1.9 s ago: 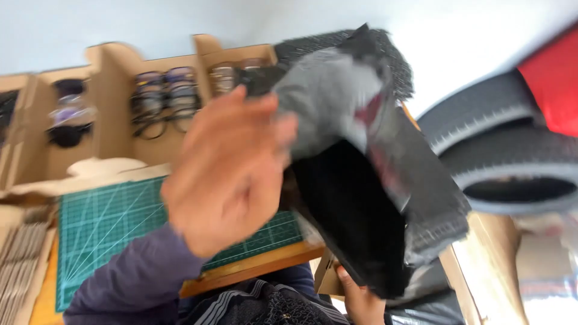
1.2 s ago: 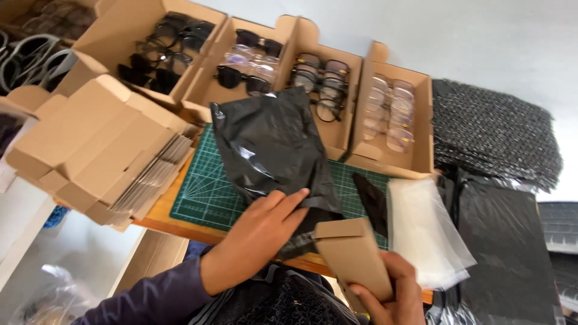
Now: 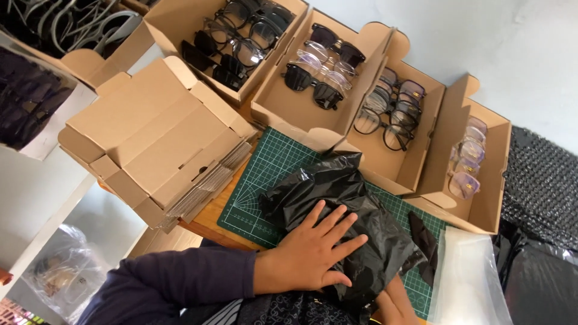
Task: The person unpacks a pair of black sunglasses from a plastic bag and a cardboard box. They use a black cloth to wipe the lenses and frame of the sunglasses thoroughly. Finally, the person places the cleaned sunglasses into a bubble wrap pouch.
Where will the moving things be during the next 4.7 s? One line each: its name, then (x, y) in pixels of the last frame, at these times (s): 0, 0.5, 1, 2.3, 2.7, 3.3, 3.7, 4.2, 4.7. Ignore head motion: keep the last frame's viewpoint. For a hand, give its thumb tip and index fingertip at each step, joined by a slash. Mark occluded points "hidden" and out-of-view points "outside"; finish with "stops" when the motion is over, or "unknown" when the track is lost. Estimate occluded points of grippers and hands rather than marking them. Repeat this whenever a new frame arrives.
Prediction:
black plastic mailer bag: (348, 221) (334, 214) (350, 233) (332, 238) (333, 224) (346, 225) (348, 225) (403, 274) (479, 322)
left hand: (349, 284)/(367, 236) (357, 292)/(379, 237) (317, 224)/(318, 208) (281, 269)/(304, 230) (299, 217)/(298, 187) (310, 194)/(292, 169) (310, 191)/(304, 188) (358, 240)/(368, 233) (437, 310)/(441, 288)

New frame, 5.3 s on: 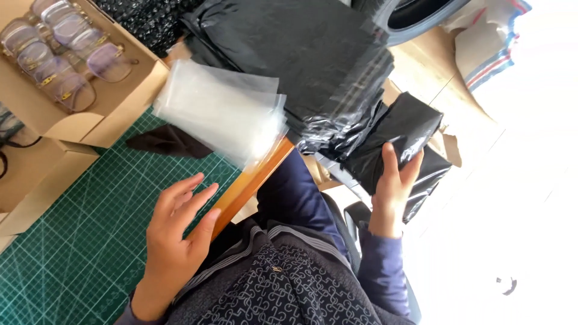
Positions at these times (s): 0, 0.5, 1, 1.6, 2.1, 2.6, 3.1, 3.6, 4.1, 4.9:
black plastic mailer bag: (397, 135) (371, 143) hidden hidden hidden hidden hidden hidden hidden hidden
black sunglasses: outside outside outside outside outside outside outside (17, 260) outside outside
left hand: (214, 210)/(215, 187) (200, 219)/(197, 200) (100, 267)/(79, 249) (106, 199)/(111, 198) (107, 179)/(106, 171) (66, 207)/(62, 224) outside outside outside outside
right hand: (391, 145)/(412, 134) (378, 149)/(384, 134) (185, 209)/(193, 183) outside outside outside outside (65, 234)/(48, 221) (32, 204)/(42, 189) (35, 178)/(14, 175)

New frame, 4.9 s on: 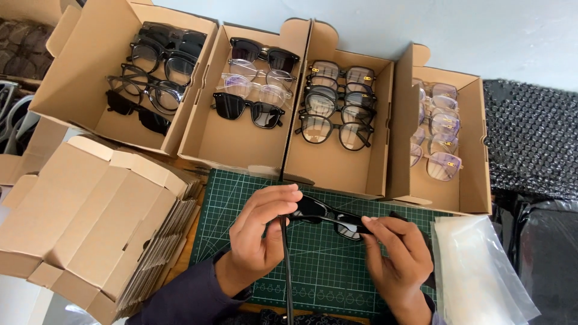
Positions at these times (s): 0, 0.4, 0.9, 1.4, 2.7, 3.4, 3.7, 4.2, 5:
black sunglasses: (329, 218) (338, 223) (340, 220) (340, 245) (344, 249) (345, 231) (338, 240) (339, 236) (347, 237)
black cleaning cloth: (400, 219) (400, 219) (400, 219) (400, 219) (400, 219) (400, 219) (400, 219) (406, 227) (403, 237)
left hand: (278, 220)/(294, 206) (274, 232)/(290, 216) (282, 215)/(293, 210) (294, 225)/(298, 210) (292, 209)/(299, 196) (280, 212)/(295, 206) (277, 214)/(292, 209) stops
right hand: (365, 227)/(368, 221) (395, 236)/(399, 231) (404, 241)/(409, 235) (414, 234)/(413, 227) (408, 232)/(459, 197) (404, 245)/(422, 244) (539, 248)/(537, 250) (417, 249)/(419, 237) (476, 247)/(457, 255)

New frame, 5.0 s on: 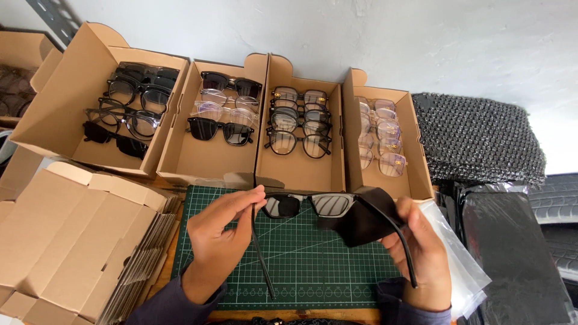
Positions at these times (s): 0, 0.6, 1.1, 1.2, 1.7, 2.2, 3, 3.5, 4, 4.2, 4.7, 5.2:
black sunglasses: (307, 203) (305, 197) (314, 215) (319, 230) (316, 243) (306, 221) (309, 202) (307, 200) (302, 204) (303, 209) (309, 252) (317, 210)
black cleaning cloth: (363, 219) (342, 228) (340, 248) stops
left hand: (253, 202)/(262, 193) (252, 200)/(258, 188) (268, 210)/(274, 196) (274, 217)/(277, 202) (267, 218)/(279, 204) (265, 215)/(270, 194) (266, 240)/(250, 238) (266, 227)/(259, 222) (257, 221)/(254, 215) (256, 225)/(259, 213) (249, 205)/(247, 168) (238, 200)/(244, 179)
right hand: (413, 211)/(402, 221) (362, 219)/(378, 230) (389, 231)/(402, 210) (390, 230)/(405, 222) (389, 224)/(379, 219) (369, 208)/(368, 211) (397, 229)/(402, 226) (393, 222)/(397, 221) (383, 221)/(386, 222) (385, 218)/(389, 218) (366, 211)/(361, 195) (354, 211)/(346, 198)

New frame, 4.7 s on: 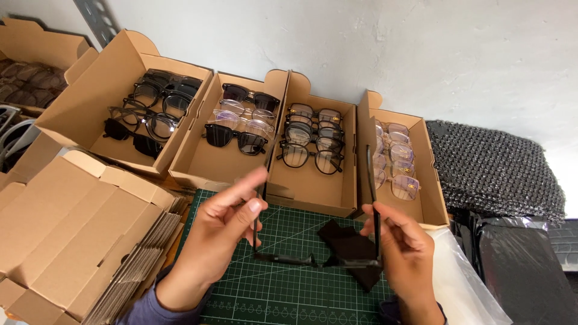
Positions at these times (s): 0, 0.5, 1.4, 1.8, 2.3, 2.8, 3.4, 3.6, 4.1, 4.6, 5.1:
black sunglasses: (316, 263) (326, 220) (325, 257) (321, 245) (313, 215) (308, 236) (303, 238) (300, 231) (296, 229) (268, 220) (279, 251)
left hand: (258, 205)/(259, 169) (246, 201)/(254, 181) (301, 314)/(313, 296) outside/(323, 307) (267, 216)/(244, 169) (271, 226)/(271, 203) (251, 208)/(241, 170) (251, 204)/(247, 173) (249, 202)/(244, 170) (244, 190)/(240, 177) (264, 204)/(267, 193)
right hand: (378, 226)/(374, 209) (365, 226)/(358, 211) (379, 267)/(379, 250) (349, 299)/(351, 290) (399, 265)/(392, 259) (408, 238)/(421, 232) (341, 250)/(357, 198) (339, 238)/(347, 196) (335, 238)/(352, 207) (362, 236)/(368, 236) (358, 254)/(366, 252)

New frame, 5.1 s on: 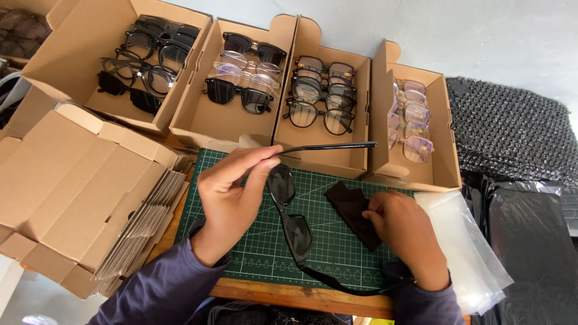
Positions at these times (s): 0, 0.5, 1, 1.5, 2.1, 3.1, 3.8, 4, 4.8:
black sunglasses: (288, 210) (299, 241) (306, 249) (311, 243) (313, 250) (367, 201) (364, 191) stops
black cleaning cloth: (353, 212) (320, 224) (308, 219) (326, 191) (332, 211) (375, 182) (390, 195) (401, 195) (373, 187)
left hand: (273, 162)/(276, 150) (297, 184)/(300, 173) (304, 190)/(309, 183) (306, 197)/(310, 188) (310, 197)/(314, 190) (343, 269)/(346, 223) (314, 218)/(322, 207) (314, 217)/(321, 207) (309, 212)/(317, 202)
right hand: (366, 216)/(374, 215) (370, 203)/(371, 215) (336, 228)/(331, 215) (350, 196)/(347, 196) (366, 196)/(350, 195) (406, 178)/(419, 197) (392, 186)/(429, 191) (396, 187)/(434, 181) (378, 190)/(412, 161)

